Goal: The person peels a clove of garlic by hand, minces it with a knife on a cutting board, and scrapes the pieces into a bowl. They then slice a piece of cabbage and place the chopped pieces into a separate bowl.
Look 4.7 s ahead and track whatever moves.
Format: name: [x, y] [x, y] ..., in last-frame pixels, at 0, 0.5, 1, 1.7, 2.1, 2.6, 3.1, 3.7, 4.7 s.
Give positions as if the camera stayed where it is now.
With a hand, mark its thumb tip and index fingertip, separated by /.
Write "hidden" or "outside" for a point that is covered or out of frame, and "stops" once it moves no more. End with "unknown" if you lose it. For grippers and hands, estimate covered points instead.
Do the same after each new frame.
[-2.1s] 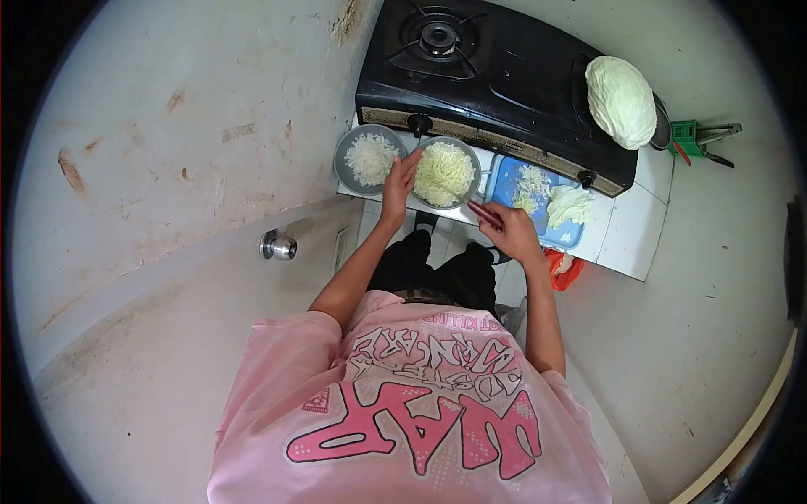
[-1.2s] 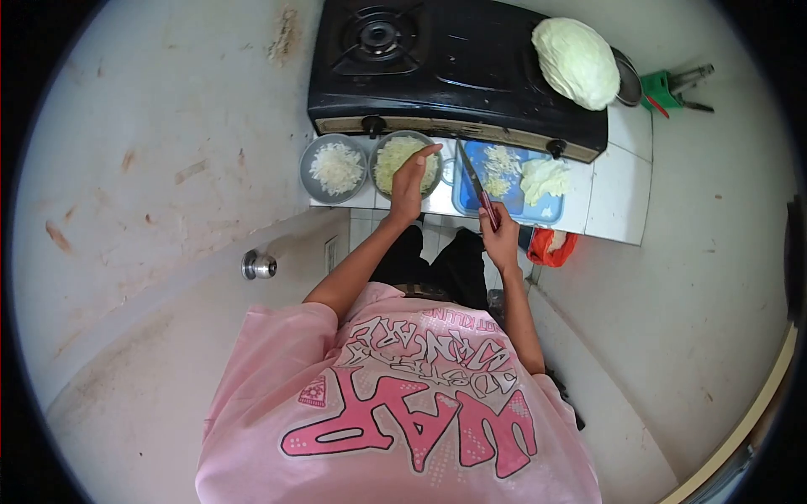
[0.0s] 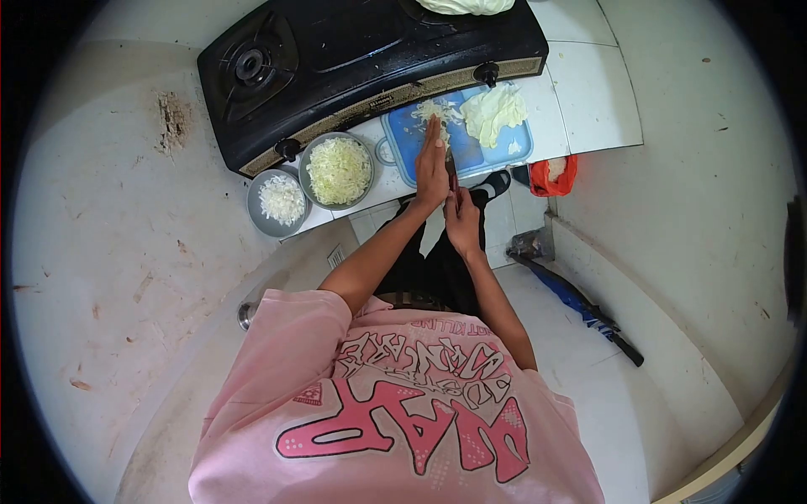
kitchen knife with dark red handle: [453, 173] [447, 169] [369, 175] [357, 194] [354, 195] [439, 158] [477, 161] [472, 159] [460, 144]
bunch of chopped cabbage: [444, 139] [437, 139] [350, 156] hidden hidden hidden hidden hidden hidden
left hand: [438, 140]/[436, 119] [422, 139]/[423, 116] [318, 162]/[326, 136] [274, 202]/[292, 170] [268, 203]/[286, 170] [318, 160]/[346, 136] [390, 125]/[404, 116] [414, 120]/[418, 107] [420, 118]/[426, 106]
right hand: [449, 194]/[449, 198] [445, 194]/[447, 195] [378, 199]/[382, 195] [380, 212]/[383, 202] [378, 211]/[380, 202] [444, 187]/[449, 183] [476, 186]/[482, 186] [469, 186]/[478, 185] [466, 170]/[474, 165]

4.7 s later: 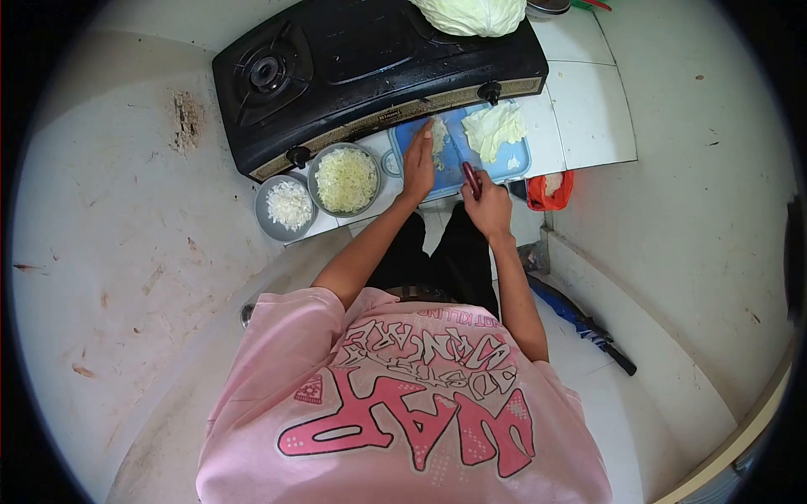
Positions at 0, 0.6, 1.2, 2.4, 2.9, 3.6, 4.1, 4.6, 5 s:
kitchen knife with dark red handle: [463, 159] [471, 154] [448, 176] [363, 204] [376, 184] [358, 196] [371, 191] [460, 184] [450, 184]
bunch of chopped cabbage: [438, 134] [439, 138] [436, 151] [328, 192] hidden hidden hidden hidden hidden
left hand: [426, 133]/[432, 122] [424, 132]/[427, 121] [415, 145]/[430, 133] [285, 200]/[307, 176] [287, 196]/[311, 173] [270, 203]/[297, 171] [273, 199]/[304, 167] [374, 162]/[400, 147] [428, 160]/[431, 139]
right hand: [468, 183]/[475, 178] [473, 178]/[480, 176] [448, 199]/[449, 202] [381, 225]/[390, 218] [390, 205]/[400, 198] [377, 217]/[382, 207] [387, 212]/[396, 205] [460, 206]/[460, 214] [450, 206]/[451, 212]

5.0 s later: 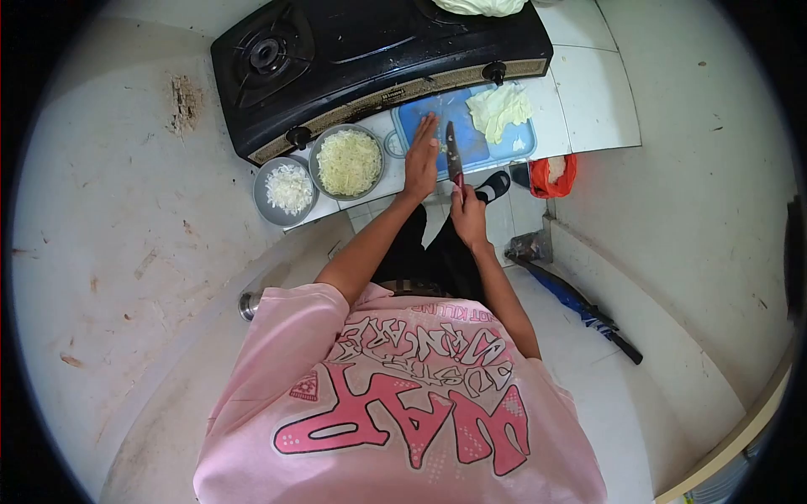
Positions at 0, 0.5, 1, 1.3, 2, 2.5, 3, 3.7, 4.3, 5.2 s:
kitchen knife with dark red handle: [455, 165] [428, 160] [356, 170] [364, 170] [408, 147] [477, 142] [474, 140] [469, 136] [459, 144] [387, 164]
left hand: [434, 138]/[436, 118] [398, 133]/[417, 110] [292, 171]/[313, 137] [350, 171]/[340, 142] [326, 158]/[332, 137] [395, 123]/[414, 116] [395, 125]/[410, 116] [391, 124]/[402, 108] [414, 120]/[420, 104] [330, 160]/[344, 126]
right hand: [456, 187]/[457, 194] [432, 185]/[435, 187] [371, 187]/[380, 182] [362, 184]/[369, 187] [414, 170]/[417, 181] [479, 162]/[485, 163] [484, 161]/[493, 155] [478, 155]/[484, 147] [467, 167]/[471, 163] [400, 185]/[409, 179]

